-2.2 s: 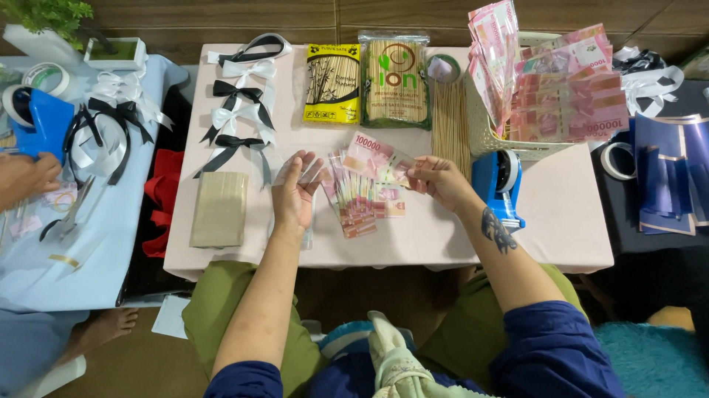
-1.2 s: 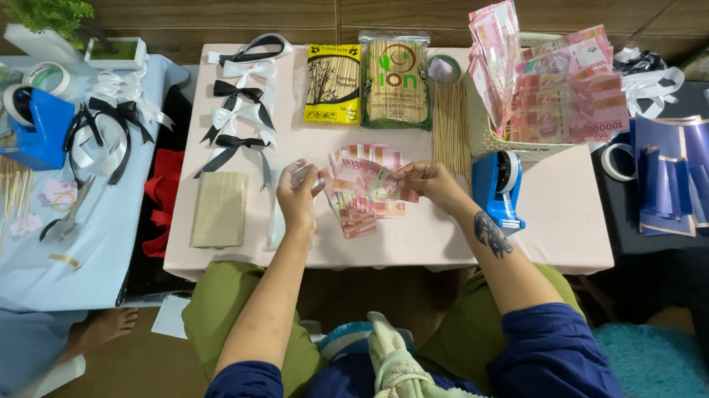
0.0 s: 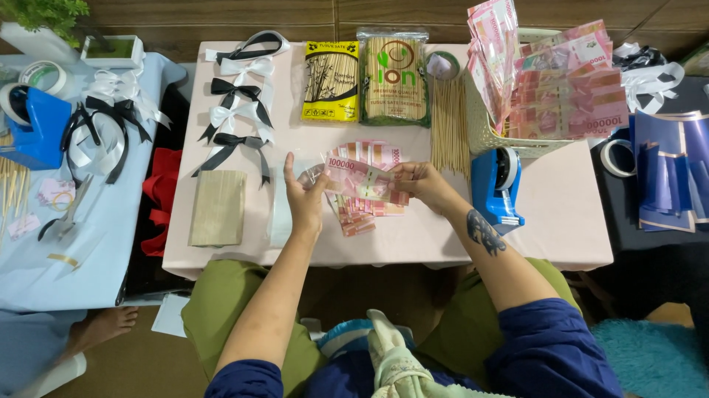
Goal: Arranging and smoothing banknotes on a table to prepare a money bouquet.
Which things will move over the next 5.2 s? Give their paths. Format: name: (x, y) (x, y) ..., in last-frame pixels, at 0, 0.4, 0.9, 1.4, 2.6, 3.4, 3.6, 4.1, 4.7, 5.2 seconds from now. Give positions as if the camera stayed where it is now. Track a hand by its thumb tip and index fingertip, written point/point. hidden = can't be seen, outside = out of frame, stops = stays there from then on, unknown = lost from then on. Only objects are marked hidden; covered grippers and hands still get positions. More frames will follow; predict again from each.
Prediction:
pink 100000 rupiah banknote: (367, 180) (366, 178) (360, 177) (359, 178) (342, 178) stops
left hand: (329, 173)/(290, 155) (328, 174)/(288, 159) (328, 173)/(311, 161) (335, 174)/(323, 164) (320, 168)/(320, 170) (319, 169)/(321, 170) (322, 168)/(323, 168) (322, 170)/(320, 168) (320, 168)/(320, 168) (319, 176)/(304, 159)
right hand: (386, 188)/(384, 177) (385, 184)/(383, 172) (381, 182)/(382, 173) (385, 179)/(387, 171) (382, 190)/(380, 185) (378, 186)/(377, 183) (379, 185)/(377, 182) (380, 184)/(377, 181) (380, 185)/(379, 183) (370, 189)/(373, 191)

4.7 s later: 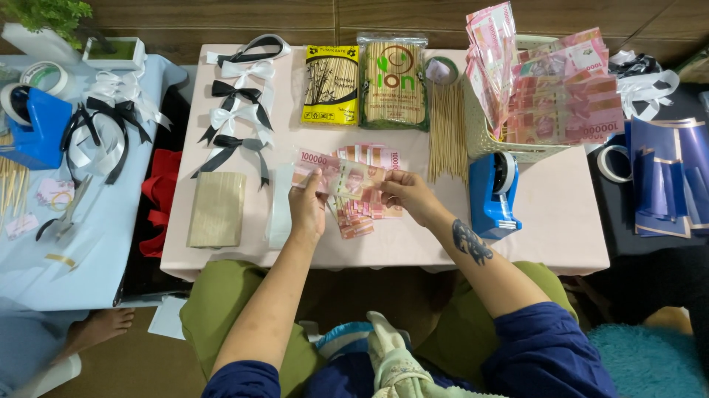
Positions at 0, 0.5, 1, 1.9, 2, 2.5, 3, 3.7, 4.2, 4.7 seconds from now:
left hand: (320, 171)/(320, 170) (319, 178)/(304, 162) (328, 182)/(318, 173) (337, 178)/(324, 171) (337, 184)/(322, 174) (297, 161)/(277, 139) (319, 176)/(311, 157) (331, 174)/(307, 157) (343, 183)/(327, 166) (338, 181)/(320, 167)
right hand: (379, 187)/(378, 186) (369, 192)/(372, 194) (368, 190)/(368, 191) (364, 191)/(369, 192) (363, 192)/(369, 193) (367, 188)/(374, 188) (368, 184)/(378, 186) (373, 186)/(375, 180) stops

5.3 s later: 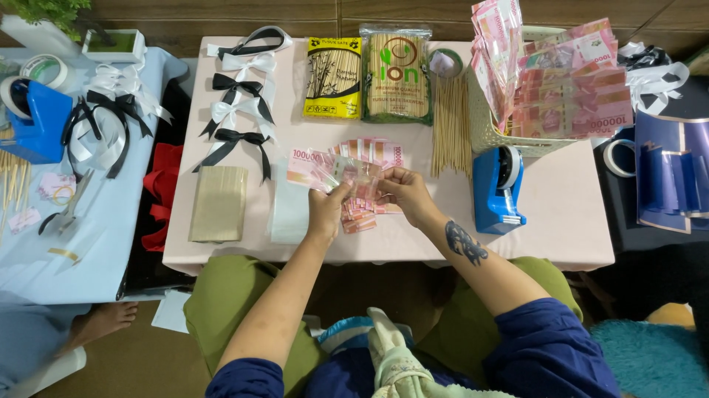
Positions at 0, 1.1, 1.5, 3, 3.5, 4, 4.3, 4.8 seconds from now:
pink 100000 rupiah banknote: (335, 174) (336, 169) (335, 171) (350, 173) (346, 149) (370, 167) (376, 168) (374, 203)
clear plastic sleeve: (327, 171) (330, 168) (333, 169) (352, 173) (353, 146) (373, 164) (378, 166) (374, 200)
left hand: (352, 182)/(339, 170) (347, 174)/(343, 176) (354, 178)/(349, 176) (318, 164)/(320, 165) (313, 162)/(317, 161) (343, 177)/(345, 172) (350, 182)/(350, 181) (375, 179)/(374, 179)
right hand: (375, 183)/(376, 181) (377, 178)/(380, 177) (371, 179)/(369, 179) (389, 170)/(392, 167) (403, 155)/(394, 149) (412, 147)/(409, 148) (420, 139)/(417, 142) (379, 178)/(377, 176)

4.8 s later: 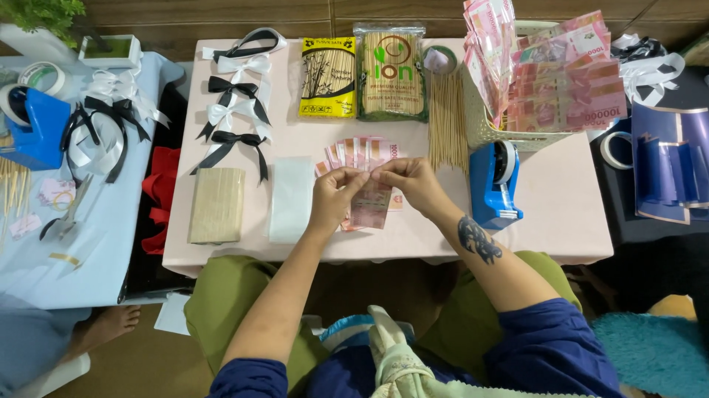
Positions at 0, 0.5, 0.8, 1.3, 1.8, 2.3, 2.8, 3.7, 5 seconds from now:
pink 100000 rupiah banknote: (370, 199) (367, 189) (363, 195) (359, 185) (368, 191) (365, 184) (361, 186) (364, 185) (374, 184)
clear plastic sleeve: (370, 197) (367, 188) (363, 194) (359, 185) (368, 191) (365, 184) (361, 186) (364, 185) (374, 184)
left hand: (371, 176)/(369, 175) (349, 168)/(350, 161) (344, 167)/(335, 167) (345, 169)/(350, 166) (347, 170)/(351, 163) (349, 168)/(351, 161) (345, 168)/(345, 167) (381, 192)/(366, 158) (358, 172)/(365, 172)
right hand: (374, 174)/(372, 172) (378, 166)/(387, 157) (379, 170)/(374, 160) (376, 170)/(376, 149) (380, 166)/(382, 154) (382, 165)/(381, 156) (381, 169)/(381, 164) (368, 165)/(363, 160) (377, 157)/(380, 165)

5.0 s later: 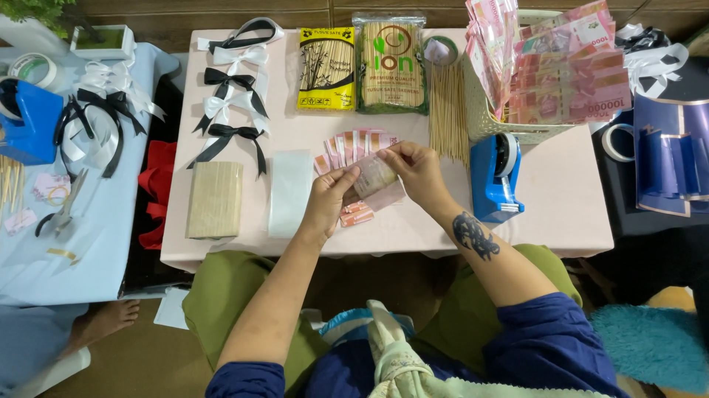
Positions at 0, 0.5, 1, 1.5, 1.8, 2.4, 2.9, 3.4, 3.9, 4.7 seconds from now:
bamboo skewer: hidden hidden hidden hidden hidden hidden hidden hidden (428, 133) (376, 189)
left hand: (359, 167)/(365, 166) (357, 175)/(365, 179) (366, 197)/(356, 180) (343, 171)/(333, 149) (368, 185)/(366, 162) (365, 189)/(364, 163) (372, 197)/(357, 166) (373, 202)/(358, 169) (369, 196)/(358, 166) (386, 206)/(373, 176)
right hand: (378, 152)/(380, 159) (373, 160)/(370, 157) (421, 156)/(416, 145) (396, 193)/(398, 200) (376, 217)/(380, 182) (368, 233)/(373, 190) (456, 154)/(460, 154) (450, 153)/(456, 158) (428, 174)/(431, 175) (398, 227)/(406, 231)

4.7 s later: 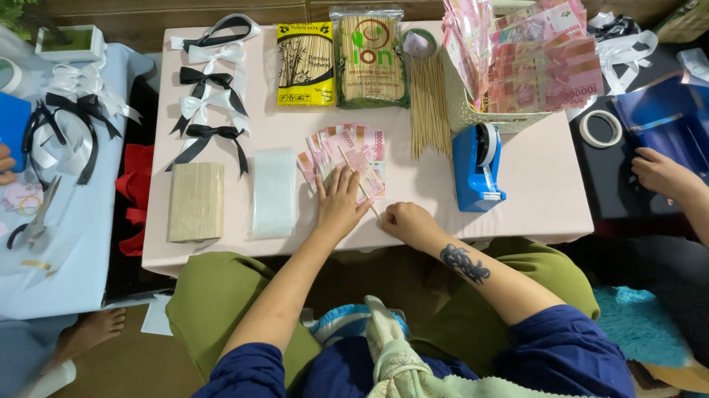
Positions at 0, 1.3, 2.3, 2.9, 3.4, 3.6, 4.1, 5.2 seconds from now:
piece of clear tape: hidden (494, 197) (434, 201) (343, 140) (340, 145) (339, 144) (345, 153) (353, 153)
left hand: (371, 203)/(357, 173) (373, 204)/(357, 175) (368, 202)/(357, 174) (375, 204)/(357, 176) (376, 204)/(358, 174) (376, 204)/(357, 174) (376, 205)/(357, 176) (352, 194)/(351, 168)
right hand: (384, 223)/(392, 227) (502, 189)/(499, 190) (437, 217)/(436, 217) (349, 149)/(345, 143) (348, 151)/(343, 148) (347, 148)/(341, 144) (348, 152)/(346, 153) (508, 191)/(507, 192)

